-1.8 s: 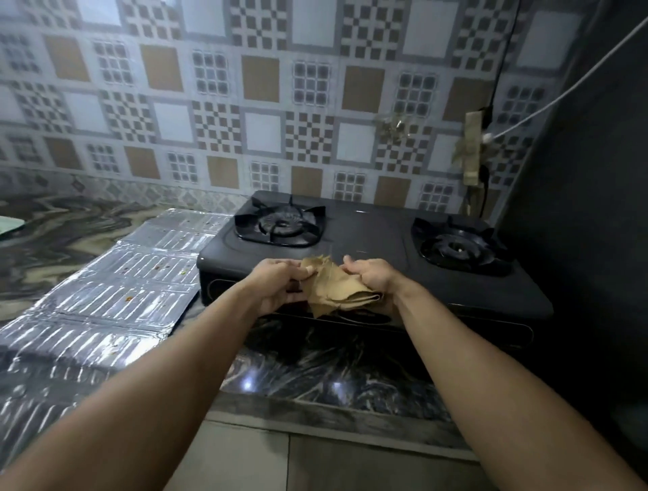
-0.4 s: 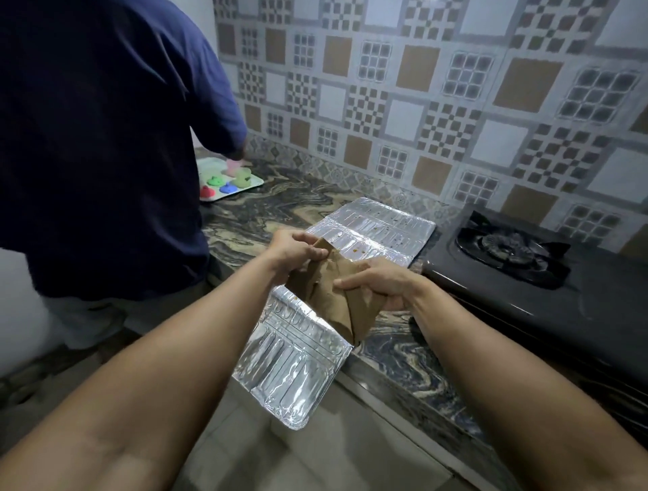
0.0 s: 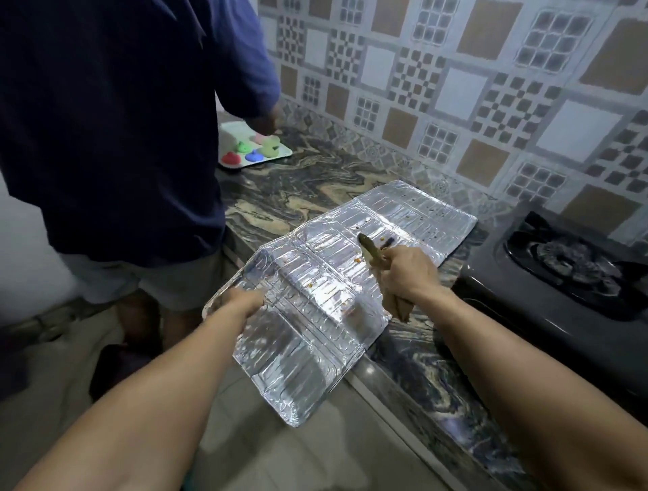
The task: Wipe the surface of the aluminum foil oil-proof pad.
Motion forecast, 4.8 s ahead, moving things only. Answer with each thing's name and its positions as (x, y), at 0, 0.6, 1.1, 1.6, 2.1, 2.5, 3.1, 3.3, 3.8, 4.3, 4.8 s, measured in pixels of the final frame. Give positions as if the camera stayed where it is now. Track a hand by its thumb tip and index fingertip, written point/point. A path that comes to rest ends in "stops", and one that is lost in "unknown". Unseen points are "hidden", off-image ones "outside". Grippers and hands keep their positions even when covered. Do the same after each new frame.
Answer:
brown cleaning cloth: (385, 275) (338, 297) (299, 327) (328, 293) (269, 295) (290, 249) (252, 281) (255, 257) (216, 300) (225, 306) (261, 299)
left hand: (264, 299)/(244, 300) (234, 321)/(245, 325) (221, 312)/(248, 313) (221, 320)/(257, 319) (218, 318)/(255, 313) (207, 316)/(240, 309) (211, 315)/(235, 312) (211, 315)/(235, 313) (209, 314)/(236, 307) (192, 309)/(234, 294) (225, 327)/(260, 322)
right hand: (379, 265)/(378, 264) (337, 309)/(331, 287) (312, 332)/(297, 325) (326, 300)/(323, 289) (275, 300)/(262, 301) (296, 251)/(294, 252) (261, 286)/(247, 286) (261, 262)/(254, 260) (231, 298)/(217, 297) (239, 310)/(221, 307) (277, 298)/(262, 293)

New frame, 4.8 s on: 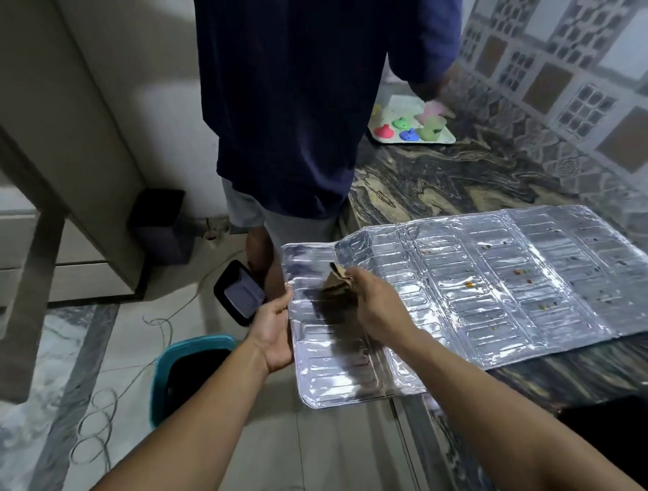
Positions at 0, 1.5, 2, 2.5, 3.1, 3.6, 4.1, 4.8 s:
ribbed aluminum foil splatter guard: (456, 294) (442, 292) (439, 290) (445, 290) stops
brown cleaning cloth: (341, 280) (412, 338) (420, 334) (443, 349) (447, 346) (445, 325) (505, 311) (496, 274)
left hand: (296, 290)/(328, 302) (313, 333)/(317, 327) (311, 330)/(285, 317) (378, 314)/(395, 289) (403, 326)/(397, 298) (404, 325)/(394, 284) (416, 324)/(396, 271) (414, 321)/(385, 248)
right hand: (356, 287)/(345, 275) (423, 340)/(417, 329) (413, 335)/(443, 334) (495, 360)/(506, 333) (448, 367)/(462, 345) (440, 341)/(436, 308) (487, 303)/(520, 298) (490, 281)/(479, 262)

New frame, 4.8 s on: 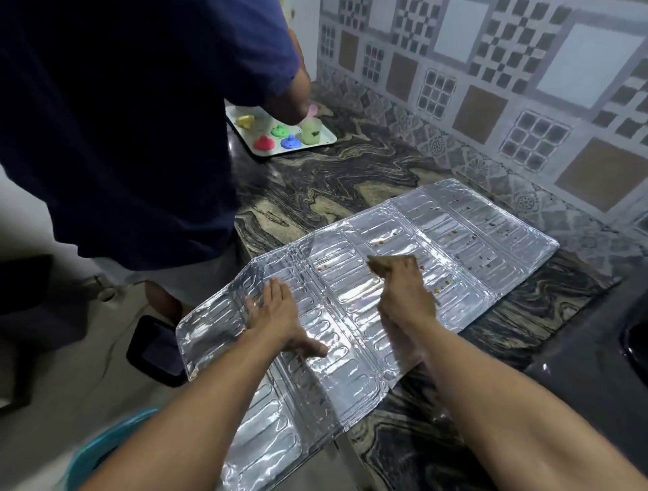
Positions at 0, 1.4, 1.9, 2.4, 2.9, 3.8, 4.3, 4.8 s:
brown cleaning cloth: (395, 271) (333, 239) (343, 251) (375, 297) (386, 325) (419, 263) (377, 234) (351, 233)
left hand: (328, 351)/(283, 277) (326, 350)/(278, 276) (345, 331)/(308, 264) (340, 332)/(310, 266) (334, 333)/(311, 257) (327, 337)/(317, 257) stops
right hand: (391, 280)/(378, 263) (332, 247)/(326, 238) (343, 260)/(335, 254) (359, 300)/(355, 284) (381, 334)/(383, 302) (417, 266)/(398, 249) (372, 241)/(367, 227) (341, 238)/(336, 223)

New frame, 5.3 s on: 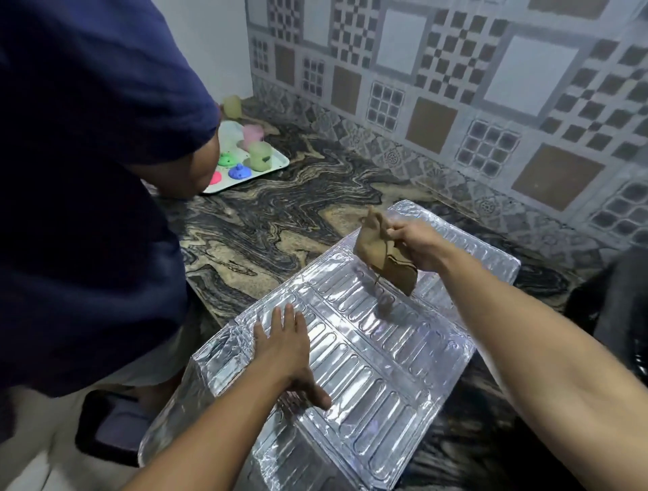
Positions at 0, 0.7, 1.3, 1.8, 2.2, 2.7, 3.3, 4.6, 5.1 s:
brown cleaning cloth: (383, 253) (379, 278) (390, 244) (392, 225) (394, 282) (391, 310) (418, 326) (404, 250) (387, 237)
left hand: (327, 404)/(298, 307) (360, 332)/(324, 265) (356, 335)/(325, 266) (356, 334)/(323, 267) (372, 314)/(342, 250) (348, 341)/(334, 257) (346, 345)/(340, 260) (348, 337)/(343, 257) (349, 339)/(341, 257)
right hand: (390, 243)/(376, 237) (373, 293)/(364, 267) (373, 247)/(371, 228) (397, 232)/(388, 224) (382, 284)/(374, 280) (378, 310)/(373, 290) (402, 317)/(386, 300) (394, 247)/(386, 233) (373, 231)/(370, 221)

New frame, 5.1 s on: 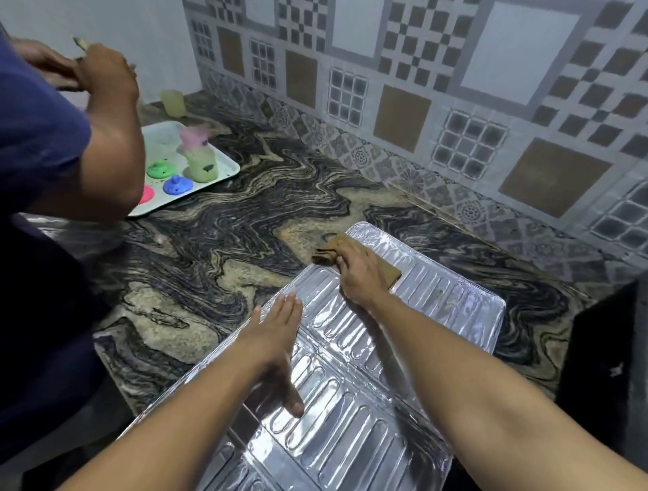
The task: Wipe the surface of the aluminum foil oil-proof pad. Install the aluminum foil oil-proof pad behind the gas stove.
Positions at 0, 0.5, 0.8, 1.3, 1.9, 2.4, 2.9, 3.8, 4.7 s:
ribbed aluminum foil splatter guard: (304, 456) (304, 456) (304, 456) (304, 456) (304, 456) (304, 456) (300, 454) (281, 459) outside
brown cleaning cloth: (354, 259) (407, 265) (445, 294) (438, 323) (399, 303) (467, 273) (497, 336) (463, 436) (456, 438)
left hand: (306, 409)/(297, 293) (309, 411)/(297, 294) (304, 412)/(297, 294) (303, 412)/(296, 295) (305, 412)/(297, 295) (305, 409)/(297, 295) (312, 409)/(255, 300) (241, 342)/(228, 337) (304, 298)/(299, 266)
right hand: (337, 254)/(334, 241) (394, 254)/(399, 244) (429, 287)/(439, 271) (421, 321)/(414, 300) (382, 301)/(377, 287) (472, 278)/(467, 270) (521, 360)/(521, 346) outside/(476, 459) (397, 210)/(372, 195)

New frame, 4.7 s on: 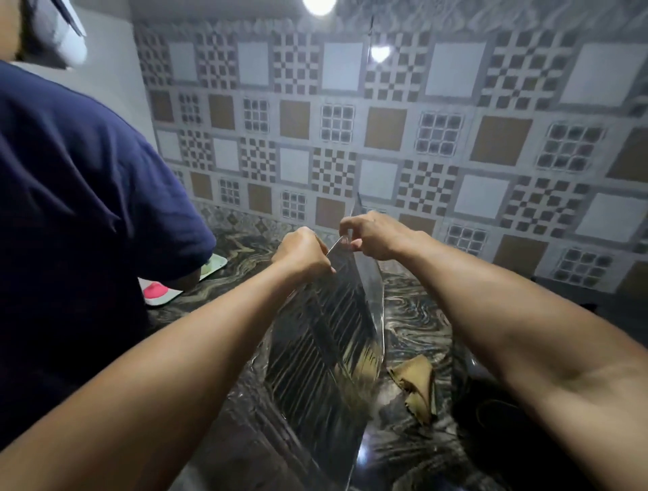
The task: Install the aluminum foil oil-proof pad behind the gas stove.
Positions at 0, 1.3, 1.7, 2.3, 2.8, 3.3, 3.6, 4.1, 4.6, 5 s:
ribbed aluminum foil splatter guard: (319, 364) (413, 229) (493, 212) (549, 207) (546, 228) (541, 231) (535, 231) stops
left hand: (335, 270)/(329, 263) (366, 199)/(365, 195) (427, 176)/(429, 173) (474, 167)/(470, 166) (484, 211)/(464, 207) (466, 213)/(458, 212) (472, 213)/(466, 213) (474, 213)/(460, 211) (476, 213)/(474, 215) (490, 217)/(465, 219)
right hand: (353, 244)/(343, 241) (509, 131)/(508, 132) (586, 139)/(588, 140) (629, 167)/(632, 171) (619, 210)/(620, 213) (612, 227)/(609, 228) (607, 226)/(605, 227) (609, 224)/(603, 221) (608, 222)/(605, 219) (596, 221)/(600, 215)

